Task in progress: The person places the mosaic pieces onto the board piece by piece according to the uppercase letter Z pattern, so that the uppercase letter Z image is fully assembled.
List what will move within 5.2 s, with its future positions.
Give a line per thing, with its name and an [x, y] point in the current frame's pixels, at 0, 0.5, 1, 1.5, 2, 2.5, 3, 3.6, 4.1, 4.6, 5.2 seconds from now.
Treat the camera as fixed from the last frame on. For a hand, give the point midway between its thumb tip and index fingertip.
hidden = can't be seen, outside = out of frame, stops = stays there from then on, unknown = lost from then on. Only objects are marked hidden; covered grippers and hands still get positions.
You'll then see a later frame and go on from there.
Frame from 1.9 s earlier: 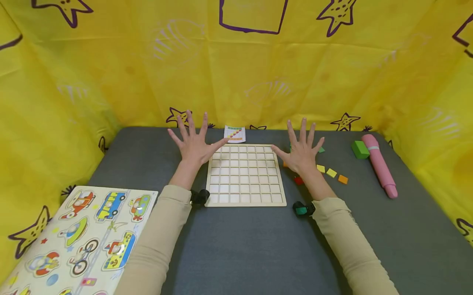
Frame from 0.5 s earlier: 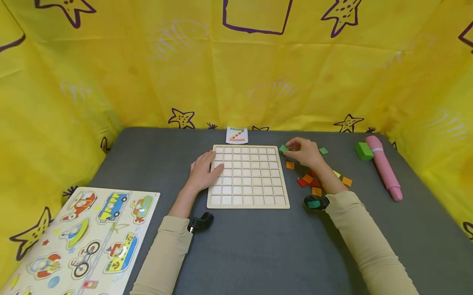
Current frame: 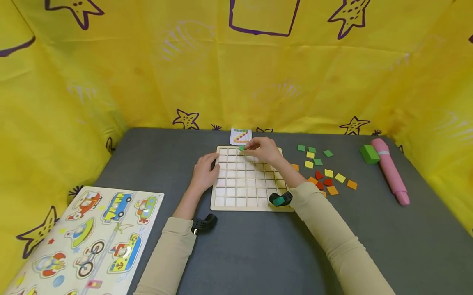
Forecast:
green square tile: [242, 147] [231, 151] stops
green square tile: [302, 147] [302, 147] [302, 147] [301, 148] [296, 148] [254, 150] [240, 152] stops
green square tile: [312, 150] [312, 150] [312, 150] [312, 150] [312, 150] [312, 150] [312, 150] [312, 150] [307, 149] [302, 148] [269, 145]
left hand: [215, 159] [215, 160] [217, 160] [224, 170] unknown
right hand: [242, 151] [231, 153] [247, 143] [300, 147] [294, 147] [253, 151] [239, 150] [244, 146] [303, 144] [301, 148] [270, 147]

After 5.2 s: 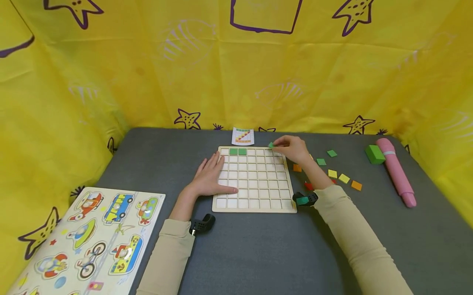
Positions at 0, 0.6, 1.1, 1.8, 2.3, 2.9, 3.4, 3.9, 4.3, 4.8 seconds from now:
green square tile: [271, 145] [250, 152] stops
green square tile: [321, 161] [321, 161] [321, 161] [320, 161] [302, 151] [262, 152] stops
green square tile: [332, 153] [332, 153] [332, 153] [332, 153] [332, 153] [332, 153] [332, 153] [323, 151] [316, 149] [273, 151]
right hand: [272, 147] [250, 152] [270, 145] [318, 161] [302, 151] [260, 153] [269, 145] [327, 150] [317, 148] [271, 151]

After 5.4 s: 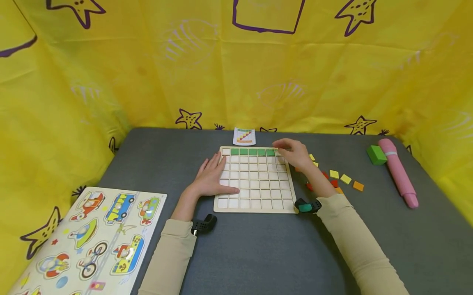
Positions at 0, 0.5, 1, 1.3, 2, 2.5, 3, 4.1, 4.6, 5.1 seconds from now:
red quarter-circle tile: [311, 186] [311, 186] [310, 187] [308, 188] [300, 180] [276, 161] [271, 159] stops
yellow square tile: [314, 165] [314, 165] [314, 165] [314, 165] [314, 165] [314, 165] [314, 165] [313, 164] [310, 165] [290, 159]
right hand: [274, 148] [304, 170] [307, 188] [306, 188] [296, 184] [271, 163] [270, 158] [310, 165] [307, 166] [288, 161]

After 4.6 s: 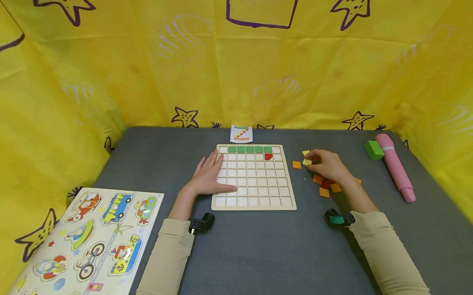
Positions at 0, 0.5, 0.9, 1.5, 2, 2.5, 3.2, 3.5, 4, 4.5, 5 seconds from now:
yellow square tile: [307, 162] [287, 157] [264, 156] [260, 157] stops
red quarter-circle tile: [322, 172] [322, 172] [322, 172] [322, 172] hidden hidden [308, 166] [303, 168] [301, 169] [289, 165] [265, 163]
right hand: [305, 163] [286, 158] [263, 158] [263, 153] [295, 154] [314, 168] [308, 168] [304, 167] [299, 172] [285, 167] [261, 166]

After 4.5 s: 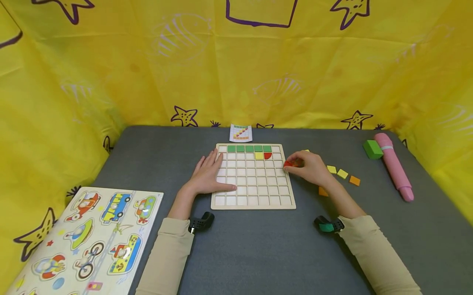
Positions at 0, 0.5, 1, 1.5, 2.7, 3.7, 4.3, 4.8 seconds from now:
red quarter-circle tile: [288, 164] [264, 162] [260, 163] stops
yellow square tile: [306, 153] [306, 153] [306, 153] [306, 153] [303, 155] [255, 164] [250, 164] [251, 163]
right hand: [284, 167] [261, 165] [258, 164] [263, 159] [303, 155] [253, 165] [248, 164] [256, 161]

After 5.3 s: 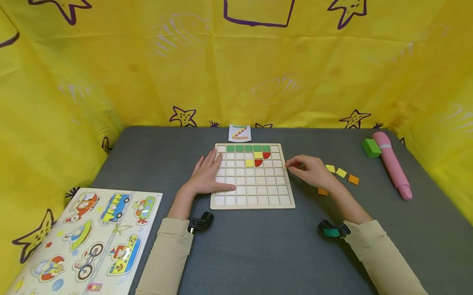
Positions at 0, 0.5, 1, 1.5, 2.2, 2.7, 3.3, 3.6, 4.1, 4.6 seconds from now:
red quarter-circle tile: [323, 182] [323, 182] [323, 182] [323, 182] [320, 177] [316, 178] [319, 180] [318, 179] [289, 172] [257, 171]
right hand: [286, 168] [309, 180] [322, 172] [325, 180] [318, 180] [316, 179] [319, 183] [315, 183] [285, 175] [252, 176]

